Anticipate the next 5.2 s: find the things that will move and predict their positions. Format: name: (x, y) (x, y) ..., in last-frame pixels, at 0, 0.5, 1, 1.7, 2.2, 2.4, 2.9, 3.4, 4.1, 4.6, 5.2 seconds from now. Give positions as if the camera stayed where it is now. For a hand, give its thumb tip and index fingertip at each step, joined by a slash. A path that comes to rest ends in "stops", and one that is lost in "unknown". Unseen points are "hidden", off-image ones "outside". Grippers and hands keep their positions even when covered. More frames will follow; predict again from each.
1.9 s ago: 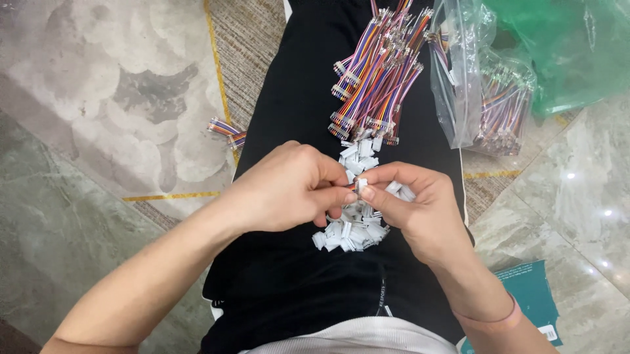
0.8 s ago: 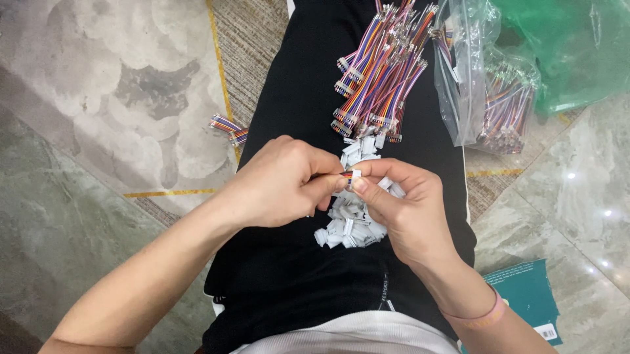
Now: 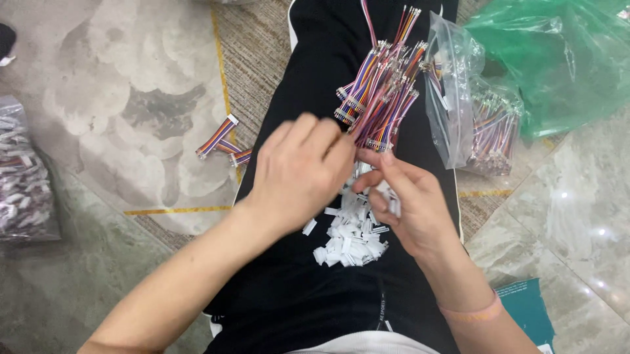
multicolored ribbon cable: (366, 130) (361, 154) (342, 173) (350, 217) (358, 184) (363, 201) (363, 202) (359, 211) (359, 208) (357, 204) (353, 203)
white plastic connector housing: hidden hidden hidden hidden (386, 177) (379, 179) (373, 192) (377, 201) (371, 207) (369, 205) (367, 199)
handful of white connector housings: (390, 199) (389, 199) (401, 195) (419, 190) (406, 207) (405, 216) (412, 217) (416, 222) (412, 214) (409, 206) (404, 205)
left hand: (355, 143)/(341, 153) (362, 186)/(375, 170) (349, 150)/(366, 149) (371, 202)/(378, 211) (352, 189)/(360, 197) (362, 211)/(371, 219) (359, 210)/(369, 216) (355, 219)/(357, 227) (354, 217)/(351, 229) (352, 217)/(347, 226) (345, 220)/(349, 224)
right hand: (385, 151)/(360, 155) (360, 200)/(351, 200) (367, 216)/(353, 211) (386, 186)/(375, 178) (393, 184)/(375, 161) (387, 183)/(369, 163) (396, 189)/(376, 183) (390, 208)/(378, 198) (385, 211)/(374, 200) (379, 212)/(372, 200) (371, 207)/(368, 197)

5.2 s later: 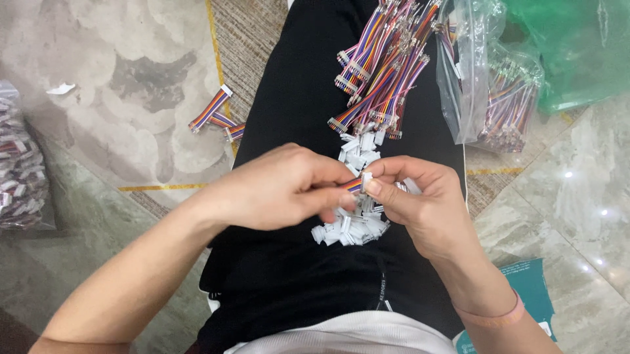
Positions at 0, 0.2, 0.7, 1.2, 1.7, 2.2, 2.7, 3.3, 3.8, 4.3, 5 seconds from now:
multicolored ribbon cable: (351, 186) (351, 181) (350, 177) (245, 112) (231, 116) stops
multicolored ribbon cable: hidden hidden hidden hidden (374, 138) (339, 130) (340, 128) (356, 210) (351, 213) (352, 166) (358, 187)
white plastic connector housing: (367, 181) (363, 178) (361, 176) (255, 105) (239, 91) stops
handful of white connector housings: (408, 187) (404, 186) (400, 186) (423, 198) (397, 201) (396, 189) (394, 190) hidden hidden (396, 199) (398, 213)
left hand: (343, 204)/(347, 208) (343, 189)/(338, 207) (338, 180)/(329, 196) (245, 116)/(250, 113) (357, 146)/(346, 158) (360, 166)/(376, 157) (358, 161)/(369, 164) (374, 194)/(386, 197) (372, 194)/(380, 205) (356, 168)/(368, 177) (360, 191)/(369, 202)
right hand: (372, 189)/(369, 178) (368, 186)/(365, 174) (363, 184)/(361, 170) (398, 149)/(386, 146) (378, 162)/(359, 148) (359, 186)/(351, 181) (357, 188)/(352, 188) (377, 162)/(361, 157) (375, 166)/(359, 160) (384, 169)/(366, 141) (377, 183)/(358, 176)

